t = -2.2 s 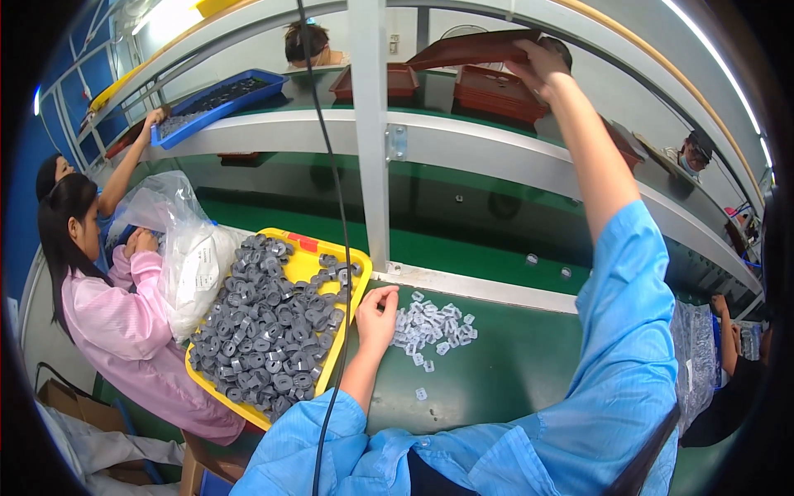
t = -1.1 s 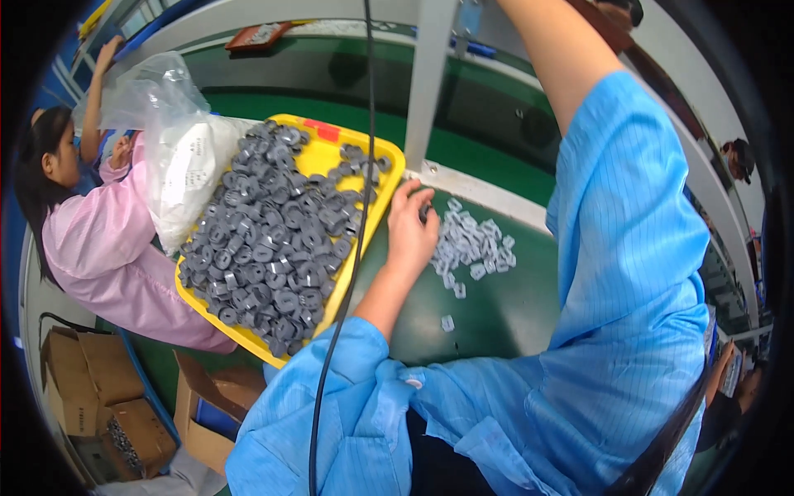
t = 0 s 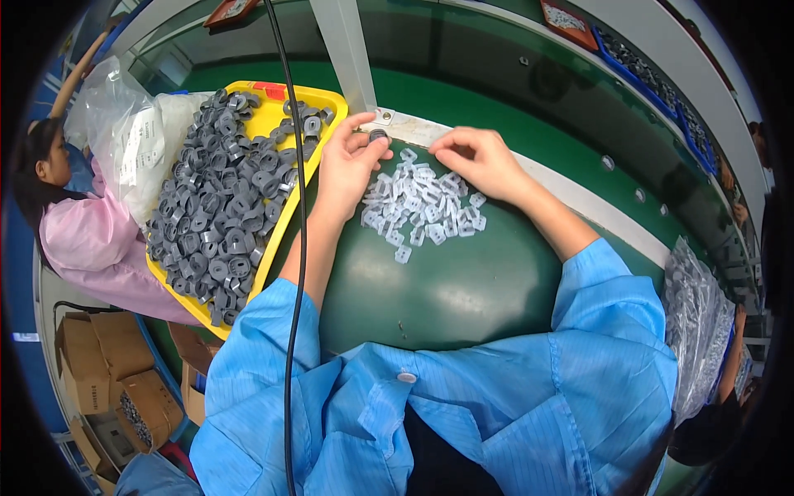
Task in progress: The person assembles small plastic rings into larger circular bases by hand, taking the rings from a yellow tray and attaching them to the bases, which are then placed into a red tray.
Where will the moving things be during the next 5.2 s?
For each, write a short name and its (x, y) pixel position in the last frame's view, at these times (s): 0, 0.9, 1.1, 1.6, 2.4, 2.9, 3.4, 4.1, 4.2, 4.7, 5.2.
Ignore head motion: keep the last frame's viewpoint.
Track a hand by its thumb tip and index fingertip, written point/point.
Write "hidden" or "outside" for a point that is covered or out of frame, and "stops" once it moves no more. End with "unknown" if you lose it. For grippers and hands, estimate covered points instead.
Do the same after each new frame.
gray plastic ring base: (378, 136) (391, 130) (387, 130) (384, 130) (409, 133) (448, 96) (466, 102) (482, 106) stops
gray plastic ring base: hidden hidden hidden hidden hidden hidden hidden (315, 116) (315, 113) (372, 145) (407, 134)
small translucent plastic insert: hidden hidden hidden hidden hidden hidden hidden (385, 163) (385, 164) (417, 142) (410, 124)
left hand: (380, 139)/(377, 125) (410, 147)/(392, 129) (409, 146)/(392, 126) (409, 141)/(391, 123) (432, 160)/(423, 132) (299, 106)/(285, 93) (300, 121)/(295, 111) (319, 118)/(308, 116) (320, 114)/(307, 113) (377, 150)/(365, 143) (407, 139)/(406, 126)
right hand: (437, 154)/(433, 149) (407, 135)/(408, 135) (404, 145)/(406, 137) (405, 134)/(407, 126) (427, 146)/(421, 133) (456, 97)/(458, 90) (464, 106)/(471, 96) (408, 144)/(411, 140) (390, 158)/(400, 147) (420, 138)/(421, 140) (415, 122)/(413, 126)

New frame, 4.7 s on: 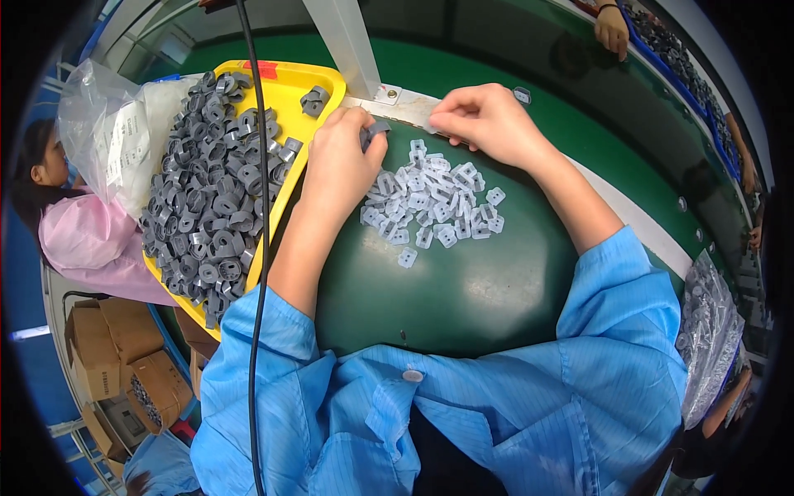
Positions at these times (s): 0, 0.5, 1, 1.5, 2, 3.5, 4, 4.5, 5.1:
gray plastic ring base: (376, 130) (418, 119) (408, 120) (411, 123) (431, 141) (588, 133) stops
gray plastic ring base: hidden (384, 126) (390, 138) (387, 143) (398, 149) (419, 139) (408, 125) (412, 133) (417, 152)
gray plastic ring base: hidden hidden hidden hidden hidden (399, 143) (390, 137) (395, 144) (401, 160)
small translucent plastic insert: (431, 125) (422, 106) (414, 121) hidden hidden hidden hidden hidden hidden
small translucent plastic insert: hidden hidden hidden hidden hidden (490, 173) (416, 122) hidden hidden
left hand: (383, 134)/(370, 126) (418, 124)/(417, 108) (424, 136)/(408, 106) (426, 135)/(407, 109) (433, 164)/(438, 121) (437, 152)/(424, 119) (428, 138)/(405, 114) (427, 140)/(409, 117) (436, 165)/(430, 130)
right hand: (434, 122)/(435, 123) (428, 104)/(425, 107) (423, 123)/(428, 119) (420, 121)/(424, 117) (437, 143)/(433, 134) (494, 168)/(494, 160) (419, 123)/(424, 122) (422, 133)/(427, 121) (436, 150)/(429, 142)

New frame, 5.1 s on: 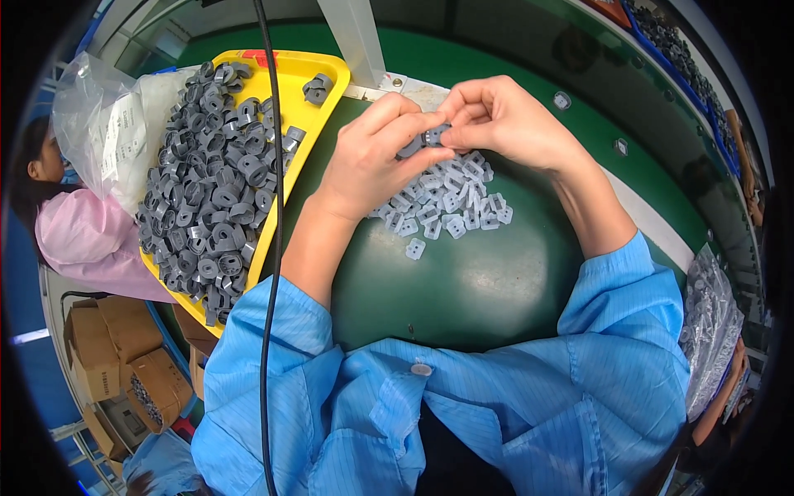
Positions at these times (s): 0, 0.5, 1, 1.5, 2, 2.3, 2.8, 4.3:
gray plastic ring base: (434, 135) (480, 79) (532, 80) stops
gray plastic ring base: (409, 148) (414, 114) (440, 109) (409, 112) (412, 110) (419, 113) (428, 123) hidden
small translucent plastic insert: hidden hidden hidden (445, 103) (427, 103) (421, 113) hidden hidden
left hand: (444, 153)/(440, 117) (411, 117)/(399, 87) (434, 105)/(425, 87) (403, 103)/(407, 89) (431, 127)/(420, 93) (434, 126)/(414, 93) (445, 138)/(428, 104) (317, 77)/(314, 69)
right hand: (446, 138)/(438, 130) (476, 78)/(476, 70) (481, 178)/(474, 155) (455, 104)/(444, 103) (434, 96)/(428, 96) (428, 114)/(432, 110) (431, 119)/(429, 111) (450, 113)/(442, 104)

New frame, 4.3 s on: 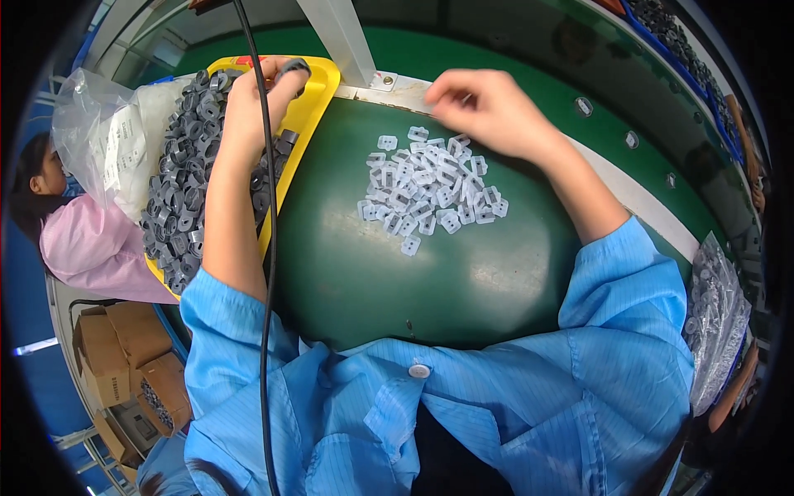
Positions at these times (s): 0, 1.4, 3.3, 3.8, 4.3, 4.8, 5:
gray plastic ring base: hidden (395, 103) (419, 116) (507, 66) (518, 71) stops
gray plastic ring base: hidden hidden hidden hidden (389, 134) (420, 108) (425, 108)
small translucent plastic insert: hidden hidden hidden hidden (452, 147) (426, 100) (427, 106)
left hand: (306, 80)/(305, 72) (421, 126)/(411, 93) (437, 135)/(436, 92) (399, 133)/(400, 111) (399, 150)/(417, 125) (433, 123)/(415, 96) (437, 122)/(415, 95)
right hand: (441, 109)/(432, 100) (427, 110)/(424, 97) (437, 120)/(431, 106) (501, 65)/(509, 51) (459, 143)/(480, 139) (433, 96)/(432, 99) (431, 107)/(436, 112)

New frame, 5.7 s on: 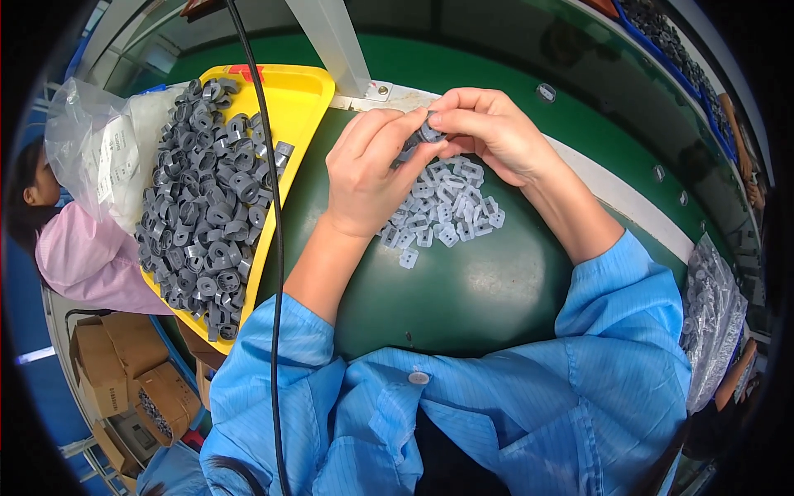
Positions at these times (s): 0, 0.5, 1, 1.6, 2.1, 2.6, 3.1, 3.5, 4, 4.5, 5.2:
gray plastic ring base: (431, 128) (430, 133) (429, 124) (498, 102) (554, 89) stops
gray plastic ring base: (408, 145) (419, 160) (427, 140) (333, 131) (393, 127) (421, 136) (425, 122) (420, 139) (429, 137) (505, 72) (570, 105)
gray plastic ring base: hidden hidden hidden hidden (374, 148) (388, 148) (383, 155) (396, 162) (382, 141) (369, 125) (389, 125)
left hand: (433, 143)/(424, 114) (431, 153)/(422, 118) (433, 146)/(427, 104) (376, 112)/(369, 116) (408, 150)/(406, 115) (413, 153)/(422, 107) (417, 141)/(407, 102) (428, 142)/(423, 101) (433, 153)/(436, 107) (387, 127)/(379, 97) (400, 136)/(391, 97)
right hand: (433, 115)/(428, 117) (438, 136)/(426, 121) (434, 129)/(421, 108) (451, 92)/(449, 77) (405, 134)/(406, 132) (418, 129)/(418, 128) (417, 123)/(420, 108) (423, 119)/(419, 115) (434, 131)/(423, 116) (498, 72)/(503, 54) (446, 138)/(445, 126)

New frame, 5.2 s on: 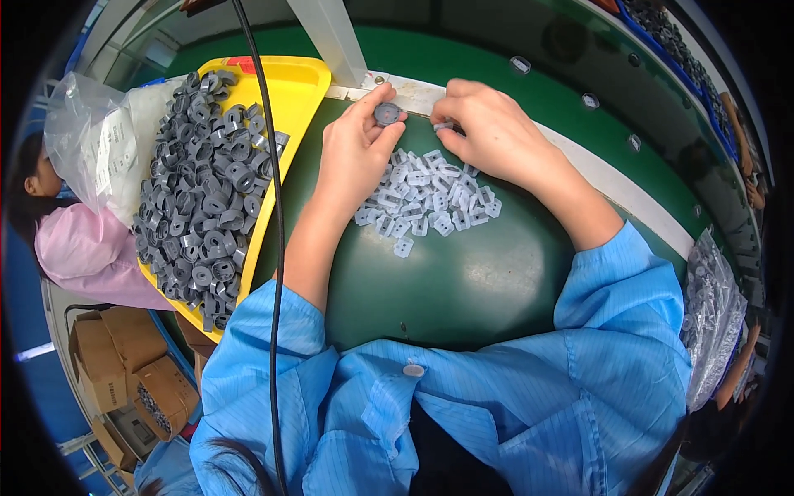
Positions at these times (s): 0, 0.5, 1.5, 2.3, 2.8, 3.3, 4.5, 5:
gray plastic ring base: (387, 114) (400, 106) (405, 110) (413, 134) (425, 127) (496, 57) (523, 67) hidden
small translucent plastic insert: (443, 126) (405, 103) (407, 109) hidden hidden hidden hidden hidden
left hand: (399, 125)/(390, 86) (417, 120)/(404, 89) (425, 125)/(404, 95) (421, 151)/(427, 116) (444, 146)/(440, 107) (292, 123)/(289, 98) (349, 65)/(384, 67) (391, 109)/(387, 80)
right hand: (445, 126)/(444, 115) (411, 104)/(415, 102) (420, 106)/(416, 92) (428, 132)/(423, 119) (436, 120)/(431, 107) (504, 55)/(514, 35) (465, 125)/(469, 118) (448, 104)/(452, 104)

